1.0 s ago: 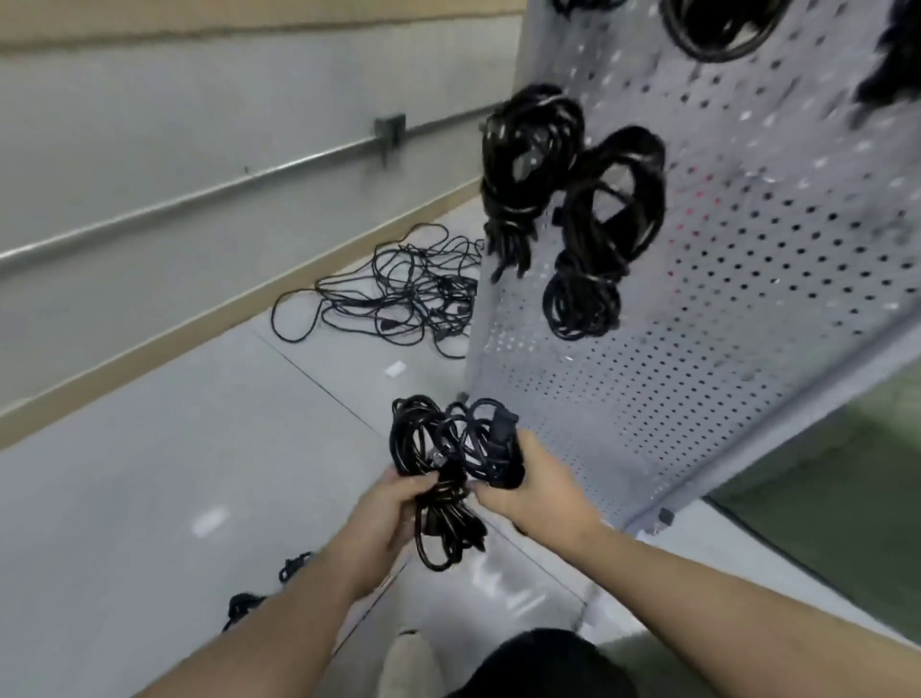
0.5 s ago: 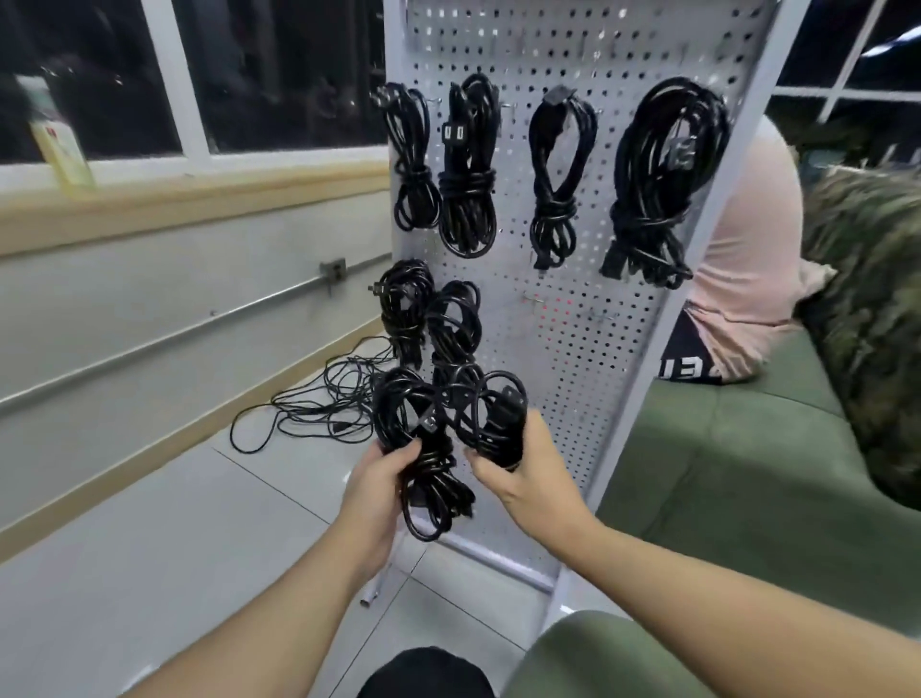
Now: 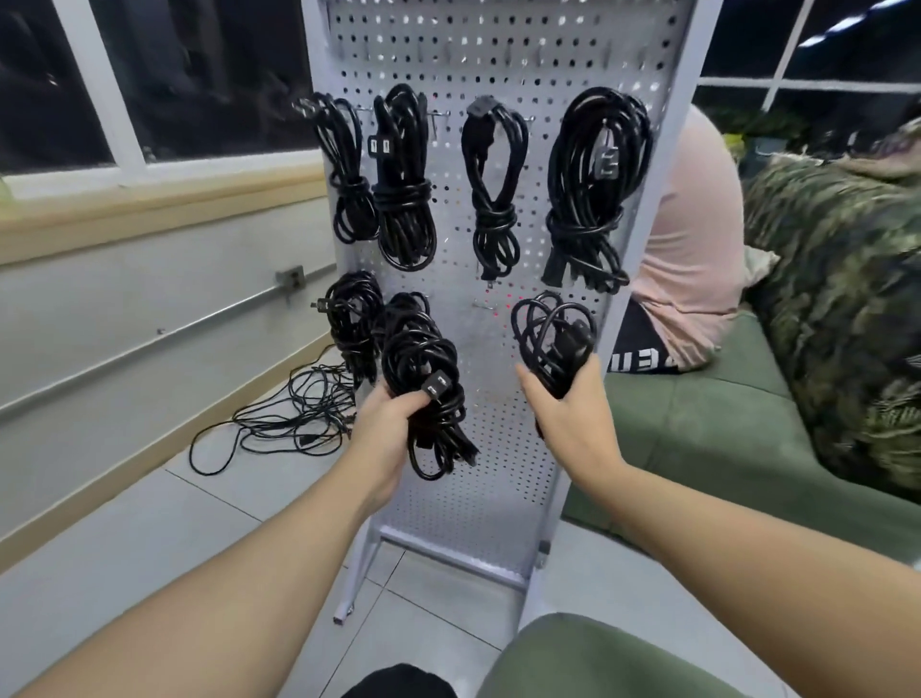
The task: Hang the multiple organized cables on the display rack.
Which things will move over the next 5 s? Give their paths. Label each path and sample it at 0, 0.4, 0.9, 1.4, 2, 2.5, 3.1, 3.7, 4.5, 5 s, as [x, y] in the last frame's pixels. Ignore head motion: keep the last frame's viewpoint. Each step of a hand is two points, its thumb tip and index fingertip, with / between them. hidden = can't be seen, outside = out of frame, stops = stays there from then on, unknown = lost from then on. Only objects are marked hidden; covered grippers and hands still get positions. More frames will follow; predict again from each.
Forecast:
thick coiled black power cable: [427, 396] [440, 374] [460, 356] [475, 355] stops
slim coiled black power cable: [554, 348] [541, 353] [517, 379] stops
small black cable bundle with protruding plug: hidden hidden hidden hidden hidden outside [194, 651] [349, 559] [356, 460] [372, 458]
loosely looped black cable bundle: outside outside outside outside outside outside [247, 648] [406, 557] [414, 495] [413, 484]
left hand: [436, 393]/[434, 374] [450, 373]/[448, 356] [463, 357]/[467, 342] [479, 351]/[479, 351] [254, 526]/[265, 523] outside [226, 652]/[213, 656] [373, 554]/[356, 552] [373, 461]/[357, 460] [380, 460]/[369, 452]
right hand: [522, 366]/[553, 355] [511, 356]/[543, 360] [537, 388]/[577, 366] [505, 415]/[505, 400] [319, 586]/[307, 573] outside [234, 641]/[244, 650] [402, 550]/[402, 545] [424, 498]/[416, 484] [422, 486]/[416, 471]

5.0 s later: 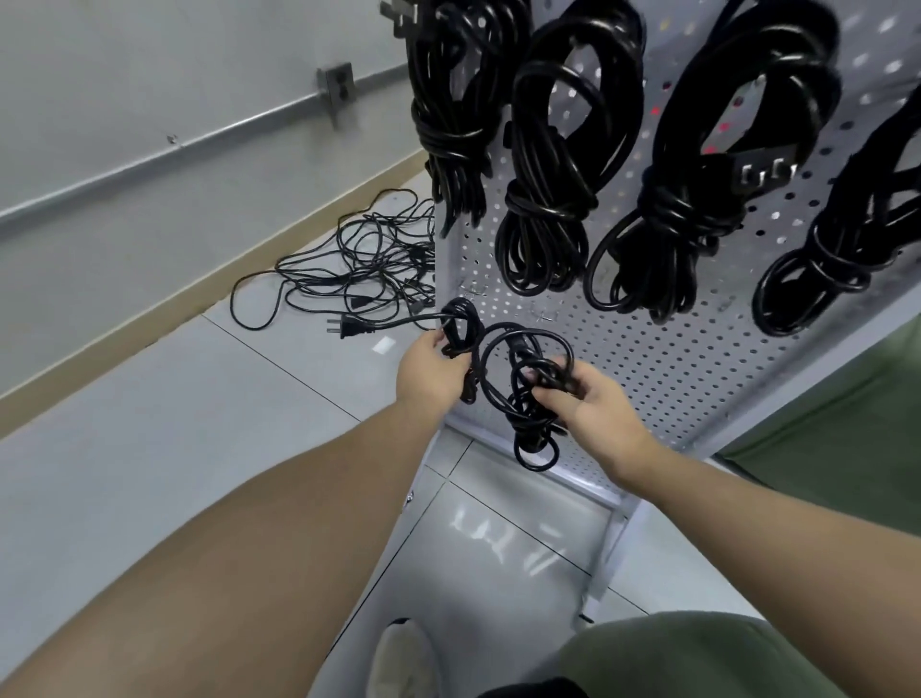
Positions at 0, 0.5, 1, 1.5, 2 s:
loosely looped black cable bundle: [527, 391] [537, 362] [524, 360] [511, 368] [519, 355]
left hand: [470, 346]/[453, 332] [523, 362]/[514, 341] [507, 360]/[493, 339] [503, 373]/[488, 349] [505, 362]/[501, 337]
right hand: [535, 393]/[528, 371] [532, 358]/[537, 343] [525, 354]/[533, 337] [518, 372]/[526, 353] [528, 364]/[535, 345]

